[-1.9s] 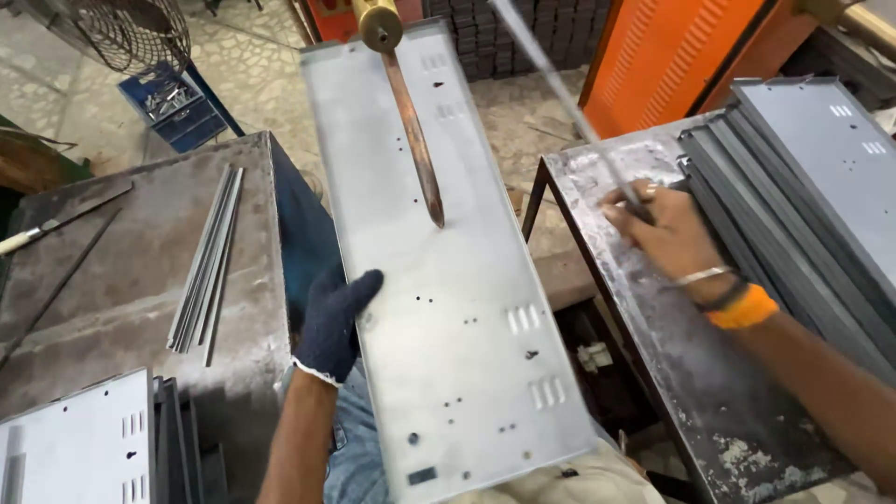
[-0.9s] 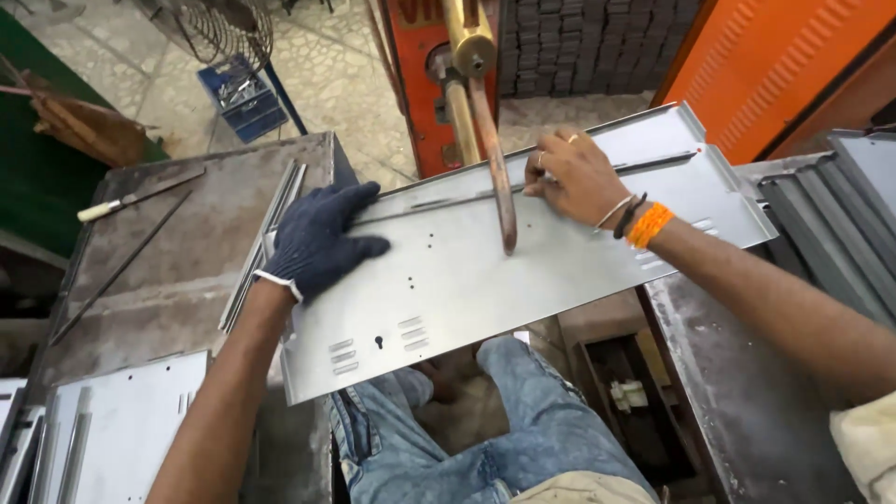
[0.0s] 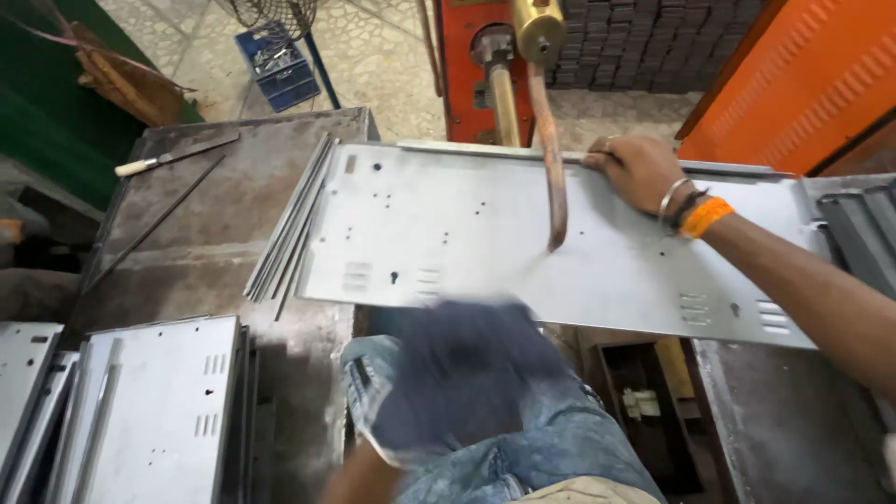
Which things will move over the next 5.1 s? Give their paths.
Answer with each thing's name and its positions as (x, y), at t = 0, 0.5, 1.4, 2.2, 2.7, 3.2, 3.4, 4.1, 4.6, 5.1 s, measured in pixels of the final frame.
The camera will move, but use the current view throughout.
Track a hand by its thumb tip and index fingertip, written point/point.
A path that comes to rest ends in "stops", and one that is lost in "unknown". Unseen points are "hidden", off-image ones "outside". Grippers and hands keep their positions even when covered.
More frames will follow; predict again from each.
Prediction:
gray vented sheet metal panel: (560, 241) (561, 226) hidden (600, 229) (567, 223) (574, 235) (586, 237) (578, 246) stops
long square metal bar: (588, 158) (575, 150) hidden (619, 154) (602, 155) (609, 158) (615, 158) (609, 156) (605, 155) (600, 162)
thin gray metal channel strip: (307, 231) (307, 231) (307, 231) (335, 251) (299, 246) (176, 251) (186, 238) (352, 168) (397, 176) (414, 191)
left hand: (480, 304)/(491, 306) (350, 257)/(365, 259) (291, 282)/(301, 280) (318, 334)/(318, 329) (316, 340)/(331, 338) (252, 280)/(259, 264) (330, 245)/(330, 239) (509, 176)/(517, 192) (548, 168)/(553, 177) (400, 182)/(400, 185)

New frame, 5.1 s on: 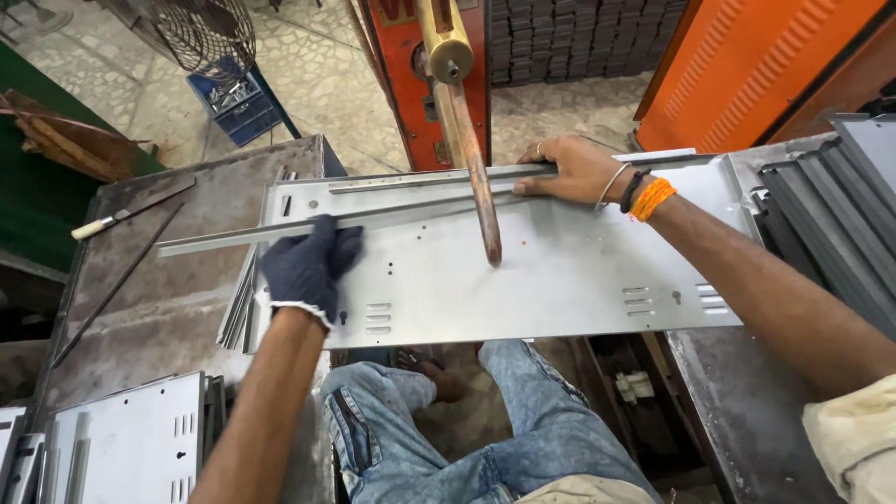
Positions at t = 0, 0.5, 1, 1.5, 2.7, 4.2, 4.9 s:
gray vented sheet metal panel: (504, 252) (508, 253) (507, 254) (496, 254) (503, 252) (504, 252) (531, 319)
long square metal bar: (515, 171) (514, 168) (508, 169) (500, 164) (474, 170) (492, 165) (530, 223)
thin gray metal channel strip: (343, 220) (476, 200) (504, 184) (503, 173) (480, 178) (494, 172) (530, 229)
left hand: (323, 215)/(326, 216) (447, 193)/(444, 199) (457, 173)/(463, 184) (296, 179)/(296, 160) (296, 215)/(290, 208) (322, 211)/(317, 207) (333, 279)/(331, 271)
right hand: (517, 188)/(527, 167) (518, 168)/(514, 164) (520, 177)/(515, 161) (520, 167)/(514, 156) (512, 168)/(511, 165) (515, 162)/(536, 161) (548, 223)/(567, 221)

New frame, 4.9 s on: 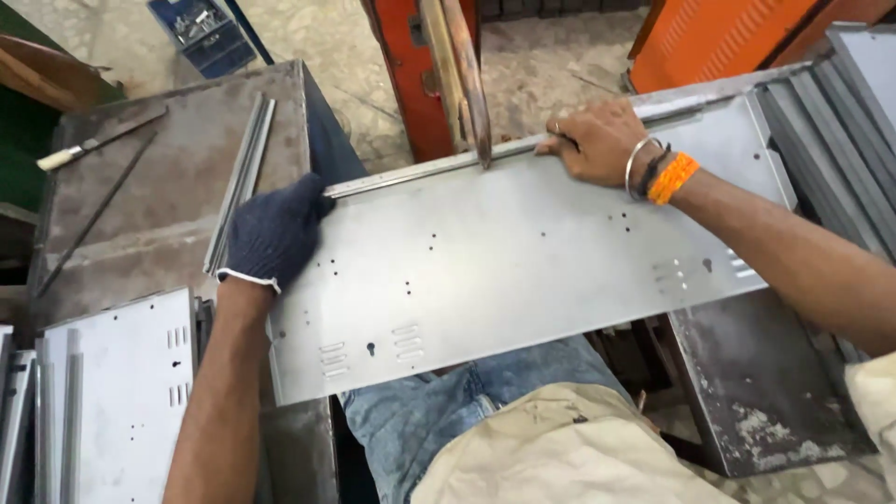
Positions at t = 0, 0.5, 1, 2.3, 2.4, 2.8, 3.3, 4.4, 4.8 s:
gray vented sheet metal panel: (525, 245) (532, 265) (594, 244) (691, 240) (684, 223) (545, 238) (469, 266) (432, 285) (419, 290)
long square metal bar: (525, 146) (533, 165) (602, 142) (690, 139) (683, 123) (551, 135) (461, 166) (423, 183) (409, 188)
thin gray metal channel strip: (525, 153) (533, 172) (602, 150) (694, 145) (687, 129) (551, 142) (461, 173) (425, 189) (412, 194)
left hand: (320, 207)/(318, 199) (327, 219)/(325, 206) (404, 194)/(395, 195) (451, 147)/(439, 99) (446, 133)/(435, 87) (370, 188)/(357, 172) (438, 185)/(427, 152) (423, 196)/(408, 199) (415, 189)/(396, 193)
right hand: (543, 146)/(563, 145) (551, 157)/(563, 152) (627, 146)/(636, 140) (702, 141)/(737, 119) (698, 136)/(732, 114) (594, 141)/(612, 121) (544, 156)/(558, 151) (544, 162)/(541, 152) (529, 164)/(528, 153)

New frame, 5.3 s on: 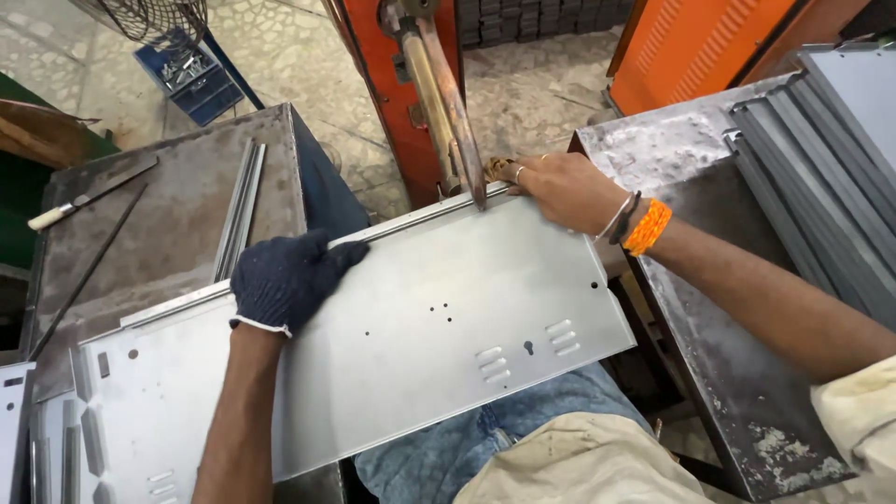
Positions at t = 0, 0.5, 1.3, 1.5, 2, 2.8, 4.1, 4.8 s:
gray vented sheet metal panel: (357, 343) (349, 351) (343, 360) (348, 361) (360, 359) (374, 350) (300, 375) (303, 374)
long square metal bar: (343, 241) (336, 249) (325, 254) (322, 259) (326, 265) (331, 252) (284, 272) (287, 272)
thin gray metal channel strip: (346, 246) (339, 254) (328, 260) (325, 264) (329, 272) (332, 259) (285, 279) (287, 279)
left hand: (361, 252)/(326, 262) (355, 261)/(320, 266) (343, 269)/(301, 282) (341, 266)/(306, 278) (388, 256)/(362, 257) (433, 235)/(410, 237) (430, 235)/(392, 250) (424, 234)/(387, 248)
right hand: (536, 189)/(519, 178) (524, 195)/(504, 180) (517, 198)/(496, 183) (520, 201)/(501, 186) (518, 214)/(501, 203) (514, 202)/(507, 187) (484, 214)/(480, 198) (482, 223)/(473, 191)

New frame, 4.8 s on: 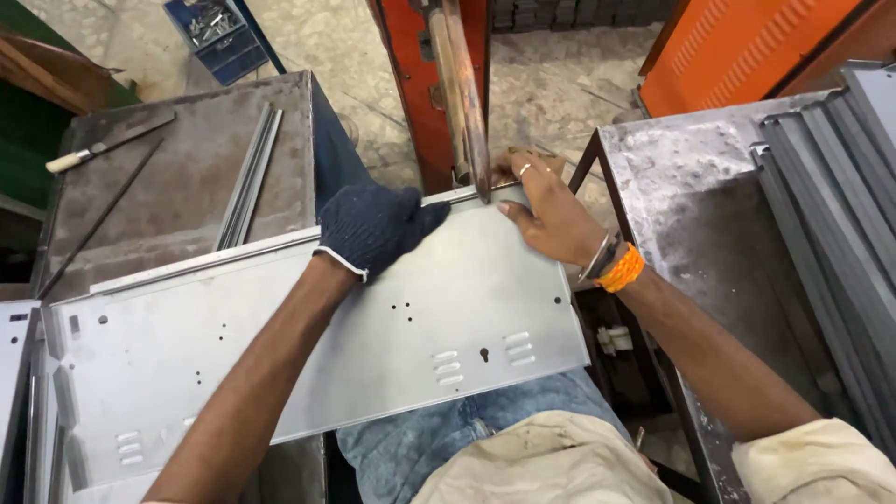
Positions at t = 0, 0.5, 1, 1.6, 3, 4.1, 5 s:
gray vented sheet metal panel: (315, 336) (325, 334) (324, 343) (323, 339) (393, 393) (375, 440) outside
long square metal bar: (308, 235) (319, 235) (312, 245) (311, 240) (388, 308) (418, 323) (385, 271)
thin gray metal channel strip: (308, 242) (320, 240) (312, 251) (313, 246) (388, 317) (389, 342) outside
left hand: (445, 212)/(407, 223) (449, 221)/(409, 231) (451, 219)/(414, 230) (450, 224)/(411, 234) (498, 311)/(478, 287) (425, 344)/(414, 321) outside/(3, 457)
right hand: (504, 207)/(498, 174) (507, 209)/(507, 181) (511, 199)/(506, 184) (526, 205)/(516, 196) (543, 317)/(544, 277) (465, 327)/(473, 298) (491, 333)/(493, 321)

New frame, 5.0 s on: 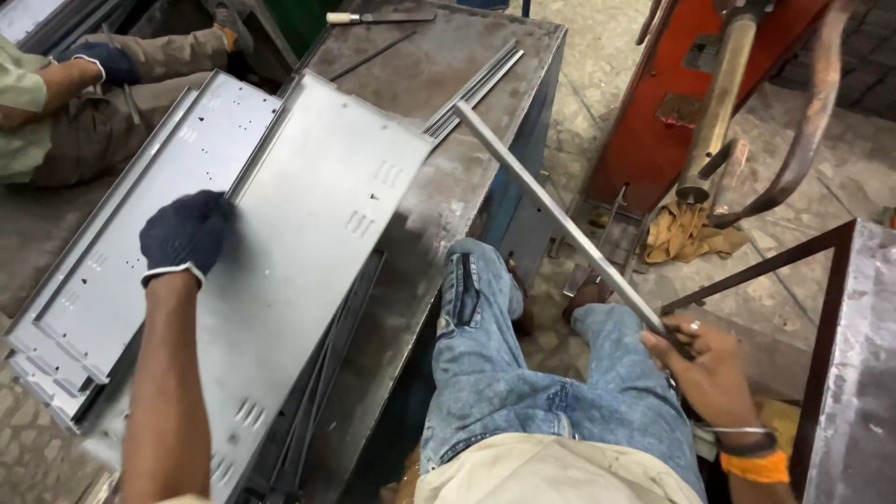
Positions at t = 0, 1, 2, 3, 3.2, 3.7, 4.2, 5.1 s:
gray vented sheet metal panel: (266, 280) (347, 209) stops
long square metal bar: (574, 231) (555, 278) outside outside outside outside outside outside
thin gray metal channel strip: (196, 238) (237, 252) hidden hidden hidden hidden hidden hidden
gray vented sheet metal panel: outside outside outside outside outside outside (865, 288) (756, 227)
left hand: (236, 206)/(236, 201) (418, 231)/(410, 209) (860, 432)/(851, 436) outside outside (773, 343)/(772, 300) (728, 310)/(722, 277) (600, 155)/(585, 92)
right hand: (648, 343)/(651, 334) (627, 378)/(627, 371) outside outside outside outside outside outside

